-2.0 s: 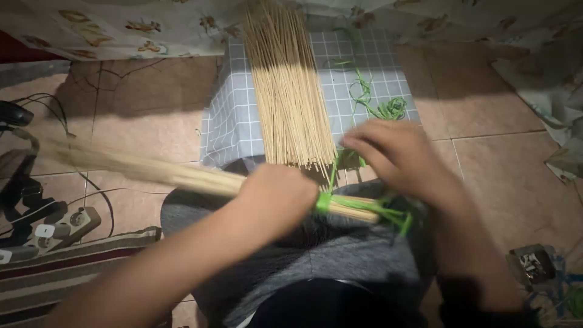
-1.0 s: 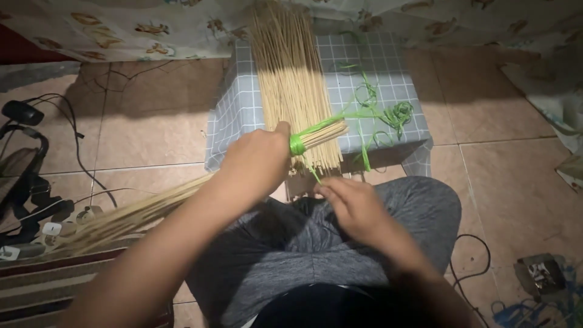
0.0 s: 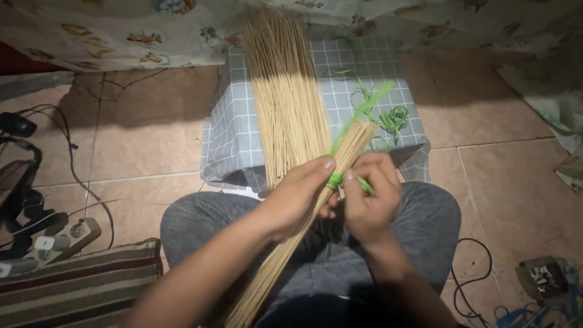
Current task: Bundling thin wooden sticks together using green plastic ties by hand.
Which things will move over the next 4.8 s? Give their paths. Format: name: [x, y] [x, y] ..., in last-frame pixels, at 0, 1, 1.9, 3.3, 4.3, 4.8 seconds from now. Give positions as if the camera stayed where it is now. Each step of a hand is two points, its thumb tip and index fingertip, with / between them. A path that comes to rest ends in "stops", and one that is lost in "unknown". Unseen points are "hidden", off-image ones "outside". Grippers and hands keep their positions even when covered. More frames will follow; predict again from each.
tied bundle of wooden sticks: [296, 232] [290, 207] [286, 208] [288, 207] [279, 210] [278, 211]
green plastic tie: [336, 179] [312, 142] [309, 142] [312, 151] [324, 168] [299, 155]
left hand: [333, 158]/[347, 163] [307, 125]/[308, 129] [290, 146]/[305, 133] [304, 143]/[312, 147] [295, 148]/[299, 158] [288, 158]/[293, 166]
right hand: [347, 168]/[347, 185] [322, 142]/[320, 136] [307, 138]/[307, 136] [310, 142]/[311, 139] [306, 153]/[301, 153] [308, 156]/[301, 156]

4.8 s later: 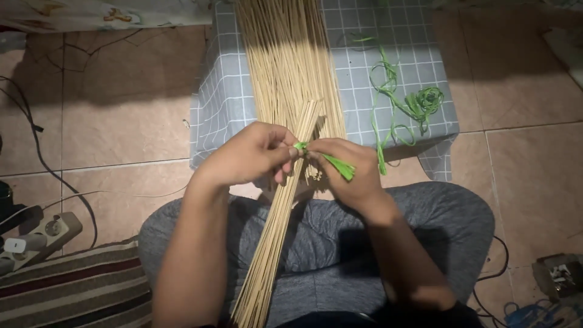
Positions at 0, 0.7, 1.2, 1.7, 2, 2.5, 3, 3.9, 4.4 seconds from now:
tied bundle of wooden sticks: [278, 217] [279, 219] [277, 222] [283, 221] [277, 220] [282, 218] [283, 218] [275, 214] [311, 217]
green plastic tie: [302, 149] [310, 150] [324, 139] [331, 132] [307, 141] [308, 150] [315, 152] [294, 147] [356, 132]
left hand: [290, 153]/[295, 160] [302, 158]/[312, 153] [303, 153]/[304, 151] [304, 147]/[313, 137] [295, 148]/[300, 143] [297, 150]/[304, 157] [305, 150]/[312, 152] [277, 134]/[276, 136] [291, 128]/[302, 118]
right hand: [313, 151]/[305, 151] [312, 140]/[309, 139] [313, 133]/[307, 134] [318, 131]/[313, 126] [307, 155]/[339, 88] [310, 158]/[311, 140] [331, 152]/[319, 163] [332, 156]/[326, 157] [338, 159]/[328, 157]

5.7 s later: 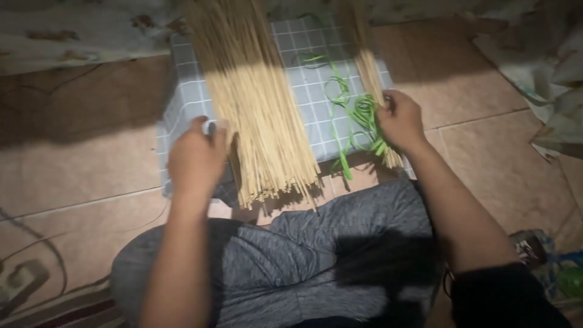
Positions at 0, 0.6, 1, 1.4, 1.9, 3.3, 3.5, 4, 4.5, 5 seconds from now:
tied bundle of wooden sticks: [368, 73] [353, 67] [356, 78] stops
green plastic tie: [381, 146] [408, 114] [376, 131] stops
untied handful of wooden sticks: hidden hidden hidden [219, 105] [229, 105] [216, 102] [213, 103] [218, 103] [219, 105] [205, 104]
left hand: [220, 130]/[206, 124] [240, 123]/[221, 127] [242, 126]/[221, 123] [238, 117]/[222, 113] [256, 122]/[240, 120] [239, 119]/[227, 115] [243, 120]/[228, 115] [245, 123]/[227, 114] [241, 130]/[225, 119] [227, 129]/[225, 121]
right hand: [380, 112]/[383, 98] [351, 104]/[355, 93] [269, 150]/[271, 129] [270, 146]/[275, 130] [255, 160]/[257, 136] [262, 151]/[264, 130] [260, 152]/[264, 132] [258, 155]/[252, 141] [266, 149]/[262, 132] [265, 150]/[254, 130]

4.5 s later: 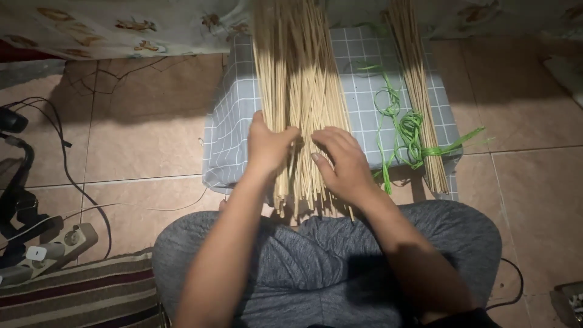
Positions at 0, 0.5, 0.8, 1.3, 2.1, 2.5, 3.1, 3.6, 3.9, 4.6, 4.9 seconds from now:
untied handful of wooden sticks: [275, 108] [265, 105] [253, 105] [238, 99] [262, 75] [251, 72] [267, 93] [269, 103] [262, 106] [248, 108] [233, 107]
left hand: [293, 133]/[278, 121] [282, 131]/[279, 123] [284, 132]/[270, 119] [259, 114]/[265, 122] [282, 101]/[276, 103] [269, 96]/[272, 98] [291, 121]/[295, 125] [301, 126]/[311, 125] [298, 127]/[317, 142] [272, 111]/[286, 119] [267, 109]/[287, 130]
right hand: [313, 155]/[311, 138] [312, 156]/[304, 135] [311, 155]/[304, 137] [311, 157]/[305, 142] [307, 156]/[321, 127] [333, 151]/[334, 120] [339, 145]/[341, 125] [314, 158]/[312, 142] [314, 161]/[309, 147] [308, 168]/[304, 144] [330, 160]/[313, 140]

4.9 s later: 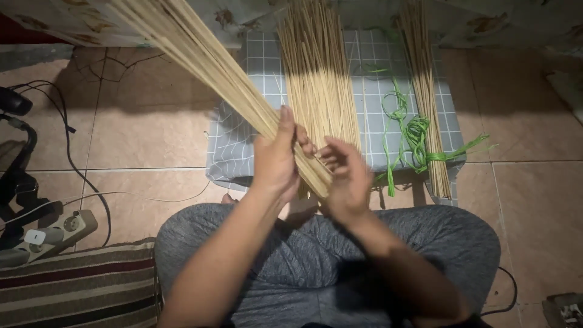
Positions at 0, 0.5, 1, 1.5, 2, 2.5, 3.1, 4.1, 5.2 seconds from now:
untied handful of wooden sticks: [248, 100] [261, 105] [250, 75] [252, 72] [270, 88] [285, 93] [259, 89] [224, 81] [276, 87]
left hand: [281, 105]/[299, 127] [321, 116]/[331, 117] [289, 96]/[288, 99] [283, 94]/[288, 94] [301, 113]/[305, 116] [310, 124]/[316, 126] [300, 108]/[306, 115] [284, 98]/[284, 99] [309, 114]/[315, 118]
right hand: [341, 159]/[324, 138] [338, 152]/[328, 131] [336, 149]/[345, 133] [347, 151]/[348, 125] [352, 147]/[351, 127] [345, 143]/[347, 125] [310, 153]/[318, 136] [361, 129]/[369, 127] [373, 151]/[376, 133]

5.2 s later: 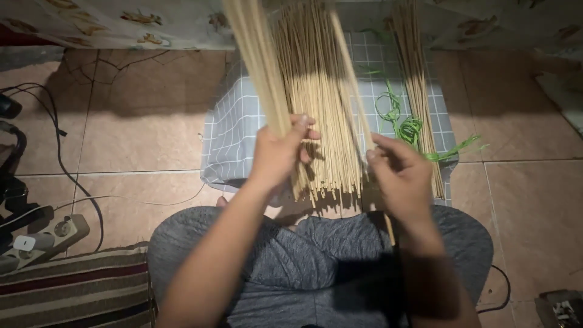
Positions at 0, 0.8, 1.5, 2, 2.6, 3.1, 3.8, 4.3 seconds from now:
untied handful of wooden sticks: [271, 91] [226, 104] [210, 81] [253, 78] [242, 86] [270, 95] [220, 77] [220, 80]
left hand: [304, 118]/[310, 122] [277, 110]/[294, 116] [282, 101]/[282, 104] [293, 100]/[294, 102] [297, 103]/[305, 110] [330, 125]/[336, 130] [269, 85]/[271, 93] [263, 79]/[272, 97]
right hand: [367, 155]/[370, 137] [393, 179]/[343, 150] [363, 133]/[367, 131] [328, 152]/[341, 155] [303, 155]/[308, 140] [300, 186]/[296, 155] [322, 157]/[332, 126] [349, 158]/[350, 128]

